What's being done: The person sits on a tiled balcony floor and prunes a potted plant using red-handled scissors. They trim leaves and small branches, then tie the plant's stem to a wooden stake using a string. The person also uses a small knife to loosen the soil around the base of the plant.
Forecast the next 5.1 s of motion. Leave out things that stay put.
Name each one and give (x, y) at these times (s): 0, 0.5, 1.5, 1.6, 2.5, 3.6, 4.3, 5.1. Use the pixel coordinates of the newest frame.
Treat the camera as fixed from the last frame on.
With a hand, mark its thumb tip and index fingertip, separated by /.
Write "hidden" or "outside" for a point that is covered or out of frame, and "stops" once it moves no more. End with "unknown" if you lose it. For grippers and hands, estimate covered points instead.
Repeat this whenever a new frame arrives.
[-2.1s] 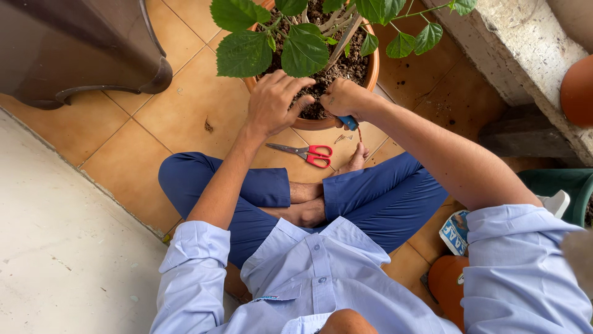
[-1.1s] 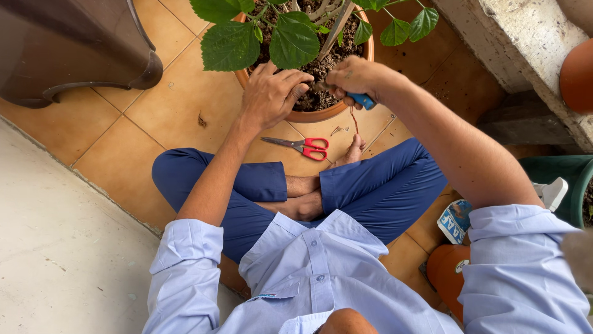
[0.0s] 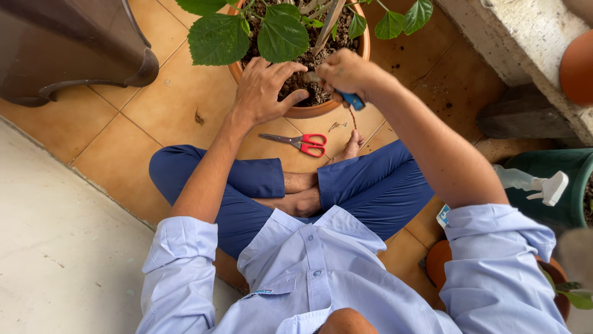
small knife with blue handle: (337, 90) (364, 85) (344, 106) (353, 98) hidden hidden (337, 61) (377, 44)
left hand: (307, 91)/(300, 70) (291, 55)/(286, 51) (304, 81)/(309, 73) (301, 84)/(308, 73) (314, 100)/(311, 74) (305, 84)/(305, 69) (311, 87)/(317, 64) (313, 81)/(323, 57)
right hand: (317, 74)/(320, 89) (346, 64)/(356, 83) (319, 83)/(329, 96) (323, 72)/(333, 87) (331, 82)/(343, 88) (351, 58)/(360, 59) (337, 56)/(352, 60) (353, 40)/(350, 44)

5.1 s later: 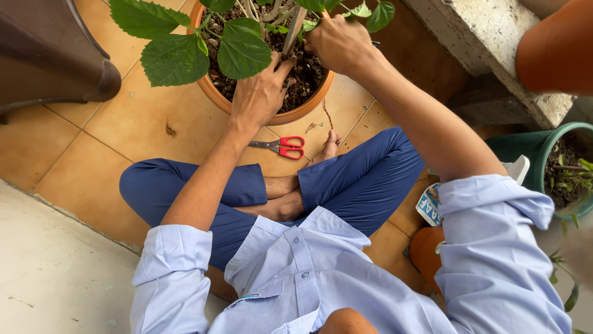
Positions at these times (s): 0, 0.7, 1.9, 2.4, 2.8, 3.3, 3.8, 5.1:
small knife with blue handle: (343, 44) hidden hidden hidden hidden (376, 32) (352, 35) (353, 36)
left hand: (284, 83)/(291, 59) (279, 82)/(286, 61) (292, 79)/(296, 58) (290, 80)/(283, 65) (306, 96)/(296, 64) (290, 83)/(291, 68) (289, 87)/(289, 64) (285, 62)/(282, 50)
right hand: (319, 40)/(317, 45) (312, 55)/(326, 59) (312, 55)/(327, 65) (343, 50)/(344, 48) (322, 67)/(329, 69) (341, 33)/(354, 36) (331, 30)/(340, 44) (339, 28)/(351, 30)

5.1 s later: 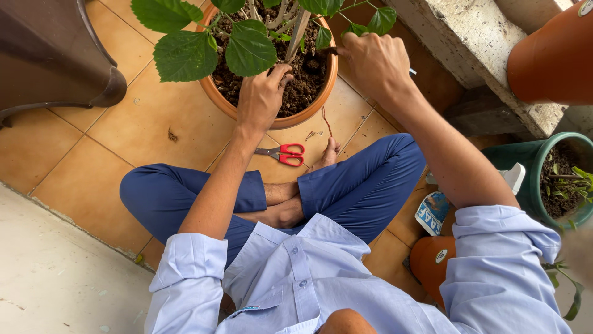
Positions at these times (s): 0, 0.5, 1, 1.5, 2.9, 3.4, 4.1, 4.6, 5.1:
small knife with blue handle: (357, 56) hidden hidden hidden (311, 132) (341, 110) hidden hidden (318, 89)
terracotta pot with leafy plant and wooden stake: (267, 58) (267, 58) (267, 58) (267, 58) (260, 76) (249, 82) stops
left hand: (290, 78)/(288, 67) (311, 97)/(294, 78) (311, 101)/(295, 78) (307, 100)/(294, 71) (253, 78)/(247, 68) (246, 86)/(242, 77) (284, 124)/(266, 102) (285, 119)/(261, 99) (275, 111)/(259, 98)
right hand: (343, 48)/(355, 49) (331, 35)/(336, 26) (333, 66)/(344, 73) (315, 71)/(330, 81) (301, 127)/(307, 122) (344, 114)/(344, 110) (303, 88)/(307, 84) (308, 100)/(311, 90) (307, 90)/(315, 92)

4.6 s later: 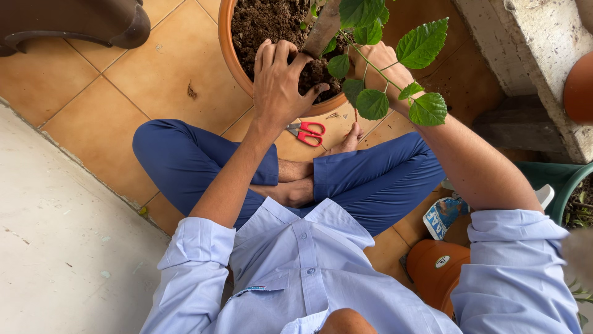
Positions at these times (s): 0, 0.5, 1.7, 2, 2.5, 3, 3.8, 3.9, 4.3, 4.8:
small knife with blue handle: hidden (368, 62) (377, 65) (377, 65) (380, 62) (418, 33) (409, 27) (408, 27) (404, 24) hidden
terracotta pot with leafy plant and wooden stake: (292, 42) (292, 42) (292, 42) (292, 42) (292, 42) (292, 42) (302, 13) (305, 11) (310, 21) (310, 21)
left hand: (328, 86)/(308, 59) (319, 76)/(306, 58) (313, 75)/(321, 61) (296, 71)/(318, 63) (317, 75)/(306, 56) (326, 82)/(302, 71) (279, 44)/(269, 29) (278, 40)/(271, 32) (329, 81)/(325, 52) (340, 83)/(323, 34)
right hand: (351, 72)/(357, 62) (357, 60)/(363, 65) (360, 59)/(374, 68) (361, 60)/(372, 69) (368, 55)/(383, 66) (375, 34)/(386, 25) (340, 54)/(339, 52) (334, 42)/(337, 45) (358, 27)/(371, 28) (318, 53)/(318, 50)

